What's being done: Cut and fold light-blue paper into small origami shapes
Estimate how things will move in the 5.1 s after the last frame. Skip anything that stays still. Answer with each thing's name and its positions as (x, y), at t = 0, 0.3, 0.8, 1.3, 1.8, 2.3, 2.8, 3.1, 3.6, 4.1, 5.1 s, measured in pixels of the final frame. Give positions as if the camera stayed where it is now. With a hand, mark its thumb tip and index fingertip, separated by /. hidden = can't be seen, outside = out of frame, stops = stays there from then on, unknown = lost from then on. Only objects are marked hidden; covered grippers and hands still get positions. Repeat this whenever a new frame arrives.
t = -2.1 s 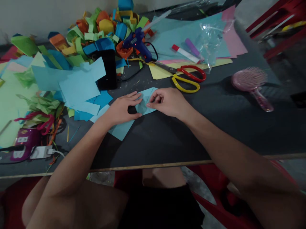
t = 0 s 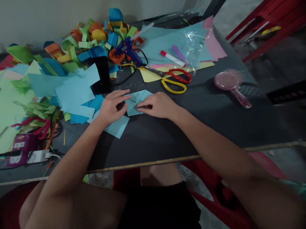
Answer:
left hand: (128, 103)/(134, 97) (131, 105)/(135, 100) (120, 105)/(130, 109) (132, 118)/(134, 107) (131, 113)/(131, 114) (135, 107)/(132, 111) (131, 111)/(136, 106) (128, 108)/(134, 107) (135, 108)/(133, 107) (135, 109)/(133, 105) (131, 111)/(135, 107)
right hand: (139, 109)/(135, 110) (139, 109)/(137, 109) (151, 112)/(140, 109) (148, 120)/(141, 112) (145, 109)/(144, 108) (143, 103)/(145, 106) (140, 104)/(142, 103) (140, 103)/(139, 103) (137, 108)/(136, 105) (139, 102)/(138, 97) (141, 108)/(140, 103)

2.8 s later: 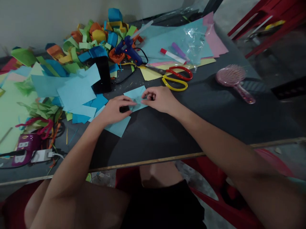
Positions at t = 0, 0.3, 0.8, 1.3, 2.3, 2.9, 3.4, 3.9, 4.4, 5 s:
left hand: (132, 110)/(137, 105) (128, 106)/(135, 106) (135, 106)/(134, 105) (135, 108)/(134, 103) (132, 110)/(135, 106) (129, 104)/(133, 98) (130, 105)/(134, 96) (125, 104)/(132, 99) (131, 106)/(129, 100) (131, 107)/(129, 100)
right hand: (141, 102)/(143, 101) (141, 102)/(140, 102) (137, 106)/(136, 103) (140, 100)/(138, 96) (141, 106)/(140, 102) (141, 104)/(140, 104) (139, 105)/(135, 102) (143, 102)/(139, 95) (140, 107)/(141, 106) (138, 102)/(144, 102)

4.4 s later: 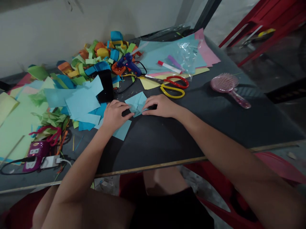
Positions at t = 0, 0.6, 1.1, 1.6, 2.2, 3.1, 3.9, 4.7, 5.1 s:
folded light-blue origami paper: (136, 104) (136, 104) (142, 103) (141, 107) stops
left hand: (133, 114)/(131, 108) (133, 114)/(132, 108) (136, 117)/(138, 108) (146, 123)/(142, 112) (143, 123)/(142, 114) (142, 122)/(141, 113) (147, 125)/(146, 116) (145, 122)/(135, 110) (150, 127)/(137, 112)
right hand: (142, 114)/(143, 113) (139, 110)/(145, 109) (158, 105)/(152, 111) (151, 107)/(145, 107) (153, 110)/(142, 108) (146, 116)/(142, 108) (152, 118)/(141, 108) (141, 106)/(144, 104) (142, 109)/(144, 104)

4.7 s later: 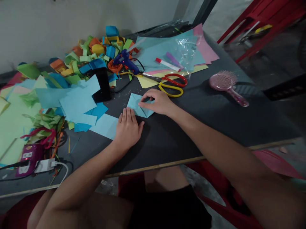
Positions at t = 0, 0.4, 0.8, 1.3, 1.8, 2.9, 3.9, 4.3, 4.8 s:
left hand: (143, 122)/(133, 110) (148, 128)/(135, 112) (153, 130)/(144, 117) (152, 128)/(149, 119) (137, 116)/(139, 115) (141, 123)/(145, 116) (143, 125)/(145, 119) (144, 124)/(145, 118) (146, 125)/(147, 115)
right hand: (138, 106)/(141, 103) (139, 109)/(142, 104) (139, 108)/(142, 103) (139, 108)/(142, 103) (156, 116)/(146, 107) (140, 108)/(141, 108) (143, 106)/(144, 105) stops

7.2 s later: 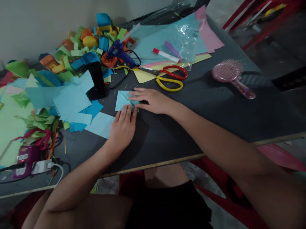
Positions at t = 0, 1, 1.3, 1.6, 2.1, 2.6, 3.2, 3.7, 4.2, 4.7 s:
left hand: (131, 120)/(136, 110) (133, 121)/(137, 111) (133, 122)/(135, 111) (133, 123)/(134, 110) (135, 121)/(133, 109) (134, 120)/(133, 109) (124, 108)/(127, 102) stops
right hand: (136, 106)/(127, 100) (138, 108)/(127, 99) (138, 110)/(126, 99) (138, 108)/(126, 99) (141, 105)/(129, 93) (139, 106)/(129, 103) (138, 107)/(127, 102) (135, 112)/(126, 101) (130, 112)/(125, 94) (140, 101)/(142, 72)

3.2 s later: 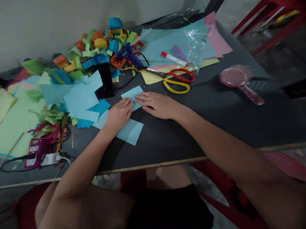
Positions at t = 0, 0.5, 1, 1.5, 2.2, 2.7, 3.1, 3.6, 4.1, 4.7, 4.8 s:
folded light-blue origami paper: (133, 98) (133, 98) (133, 98) (135, 98) (132, 98) (134, 100) (137, 101) (138, 103) (137, 98) (133, 94) (134, 95)
left hand: (130, 107)/(133, 102) (131, 109)/(134, 101) (132, 107)/(134, 102) (132, 107)/(134, 101) (134, 111)/(136, 100) (132, 107)/(132, 105) (130, 100)/(130, 100) (132, 103)/(131, 98) (133, 101)/(130, 104) (124, 89)/(124, 93) (123, 90)/(123, 94)
right hand: (144, 107)/(133, 101) (141, 112)/(132, 101) (136, 112)/(132, 94) (146, 102)/(149, 74) (141, 108)/(133, 100) (142, 104)/(138, 104) (142, 99)/(142, 98) (139, 105)/(139, 101) (137, 101)/(139, 101) (135, 99)/(140, 106) (135, 99)/(141, 106)

